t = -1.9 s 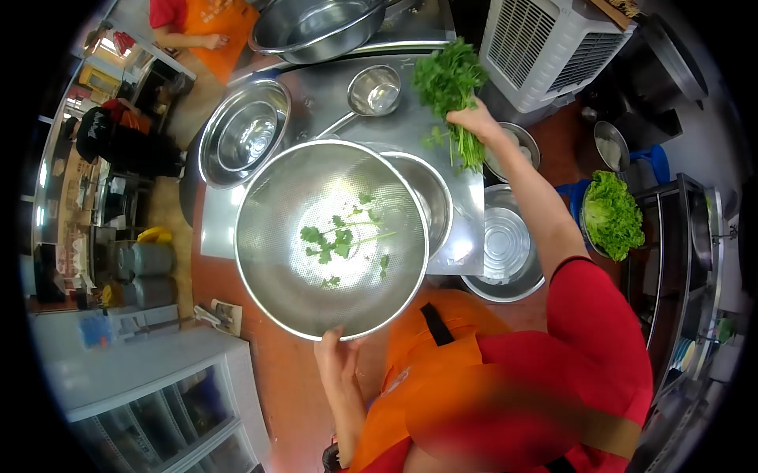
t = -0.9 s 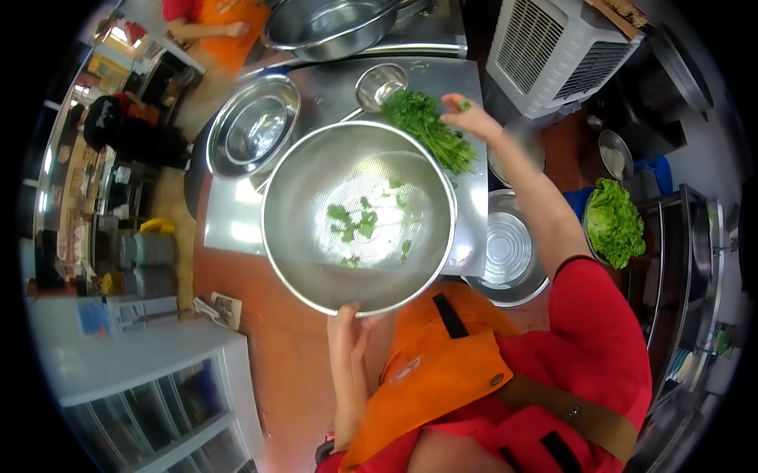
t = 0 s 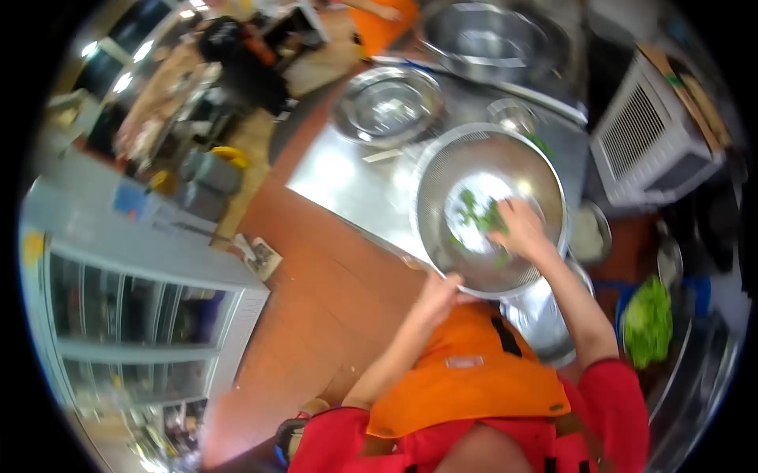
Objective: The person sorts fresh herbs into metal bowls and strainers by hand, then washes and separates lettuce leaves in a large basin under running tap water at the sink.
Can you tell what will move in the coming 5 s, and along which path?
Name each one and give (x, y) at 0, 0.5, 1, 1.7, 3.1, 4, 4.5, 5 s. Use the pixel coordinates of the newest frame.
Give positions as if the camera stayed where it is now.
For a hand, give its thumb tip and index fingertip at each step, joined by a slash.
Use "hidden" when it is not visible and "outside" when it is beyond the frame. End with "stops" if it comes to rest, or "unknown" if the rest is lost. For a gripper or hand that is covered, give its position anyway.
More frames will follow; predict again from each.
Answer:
large metal mesh strainer: (490, 210) (486, 210) (472, 213) (494, 227) (444, 235) (458, 242) (456, 228) (435, 262)
loose cilantro sprigs: (486, 216) (514, 179) (554, 182) hidden hidden hidden hidden hidden
left hand: (462, 278)/(454, 249) (458, 273)/(458, 253) (451, 278)/(445, 261) (467, 293)/(467, 272) (429, 312)/(415, 287) (440, 316)/(435, 297) (441, 308)/(437, 287) (417, 335)/(413, 303)
right hand: (494, 233)/(502, 209) (521, 202)/(520, 194) (551, 183)/(552, 170) (471, 253)/(469, 247) (553, 183)/(557, 172) (556, 157)/(547, 138) (570, 162)/(567, 157) (584, 167)/(584, 152)

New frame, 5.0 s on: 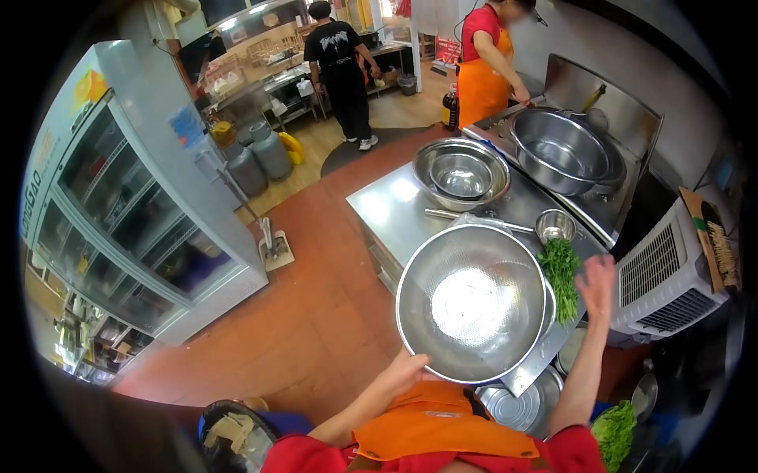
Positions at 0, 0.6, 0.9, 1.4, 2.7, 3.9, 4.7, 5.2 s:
large metal mesh strainer: (471, 304) (471, 336) (523, 377) outside hidden hidden hidden hidden
left hand: (434, 357)/(436, 333) (419, 381)/(428, 364) (466, 415)/(477, 402) outside unknown
right hand: (603, 273)/(607, 262) (571, 343)/(575, 334) (574, 438)/(561, 426) outside unknown

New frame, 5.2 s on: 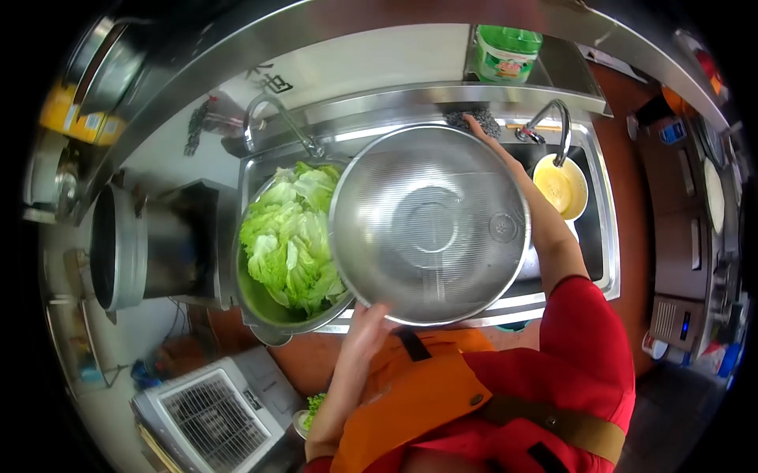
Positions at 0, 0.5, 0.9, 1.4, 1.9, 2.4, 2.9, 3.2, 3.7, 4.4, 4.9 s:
large metal mesh strainer: (429, 223) (437, 165) (430, 156) stops
handful of lettuce leaves: hidden hidden hidden hidden (269, 253) (265, 256) (255, 230) (303, 191) (245, 227) (245, 248) (235, 250)
left hand: (389, 302)/(387, 283) (421, 219)/(412, 200) (421, 205)/(412, 204) (411, 269)/(418, 252) (254, 251)/(248, 239) (257, 253)/(256, 243) (250, 224)/(254, 213) (287, 171)/(294, 161) (235, 211)/(240, 202) (238, 229)/(244, 223) (229, 233)/(235, 226)
right hand: (472, 146)/(472, 117) (527, 163)/(507, 156) (488, 170)/(498, 154) (505, 189)/(509, 179) (361, 233)/(357, 226) (316, 149)/(324, 142) (306, 171)/(306, 169) (318, 165)/(318, 161) (278, 237)/(290, 228) (297, 228)/(296, 215) (270, 229)/(269, 214)

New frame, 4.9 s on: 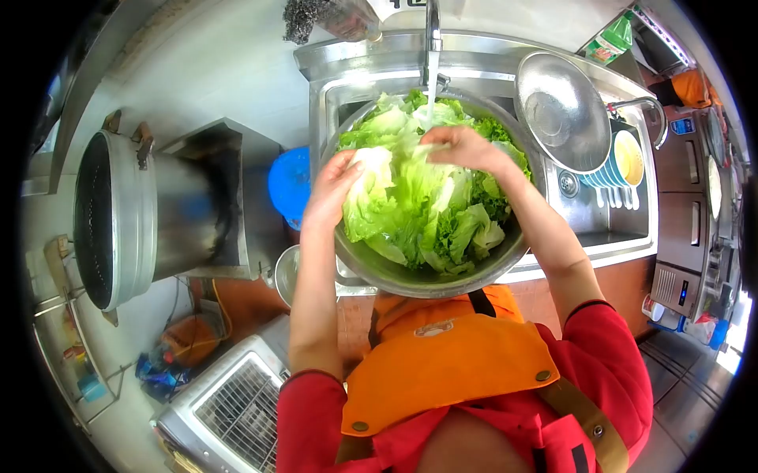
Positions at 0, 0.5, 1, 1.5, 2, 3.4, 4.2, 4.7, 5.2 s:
handful of lettuce leaves: (371, 189) (414, 154) (386, 134) (366, 187) (398, 166) (366, 156) (412, 156) (384, 173) (387, 180)
left hand: (363, 164)/(367, 154) (420, 133)/(421, 123) (358, 123)/(354, 107) (336, 164)/(340, 149) (383, 138)/(383, 121) (337, 124)/(331, 105) (405, 125)/(400, 109) (367, 154)/(358, 130) (380, 163)/(380, 141)
right hand: (433, 160)/(421, 142) (432, 120)/(423, 101) (447, 104)/(441, 97) (430, 126)/(429, 106) (442, 121)/(427, 104) (436, 183)/(425, 177) (421, 104)/(417, 105) (453, 153)/(458, 146) (421, 114)/(427, 113)

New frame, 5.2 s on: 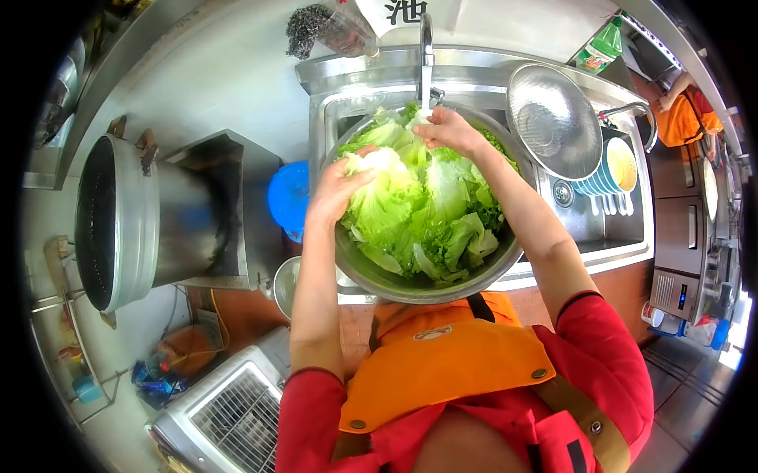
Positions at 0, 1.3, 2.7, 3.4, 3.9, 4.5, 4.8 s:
handful of lettuce leaves: (383, 189) (406, 162) (347, 170) (379, 196) (390, 169) (367, 190) (364, 202)
left hand: (376, 173)/(376, 152) (393, 141)/(389, 128) (322, 147)/(314, 131) (360, 171)/(351, 149) (379, 147)/(374, 132) (351, 165)/(342, 144) (352, 174)/(344, 150)
right hand: (416, 126)/(421, 125) (413, 121)/(414, 117) (400, 185)/(401, 185) (422, 129)/(422, 129) (429, 154)/(425, 142) (442, 183)/(434, 165) (449, 188)/(443, 169)

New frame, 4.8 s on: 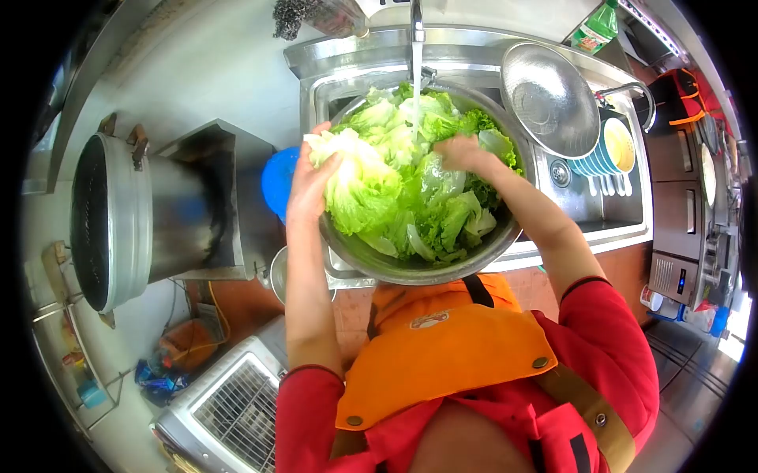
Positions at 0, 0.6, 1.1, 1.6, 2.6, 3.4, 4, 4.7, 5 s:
handful of lettuce leaves: (355, 181) (401, 155) (354, 159) (379, 172) (402, 176) (369, 174) (344, 200) (382, 197) (410, 162)
left hand: (342, 153)/(333, 129) (405, 135)/(399, 114) (333, 133)/(326, 111) (368, 145)/(367, 131) (396, 155)/(393, 139) (351, 138)/(340, 125) (320, 170)/(306, 149) (374, 171)/(369, 155) (403, 140)/(392, 124)
right hand: (444, 167)/(436, 147) (407, 118)/(399, 112) (435, 173)/(441, 160) (411, 100)/(407, 93) (413, 133)/(411, 124) (392, 126)/(388, 109) (427, 152)/(438, 149) (410, 132)/(412, 118) (403, 124)/(400, 108)

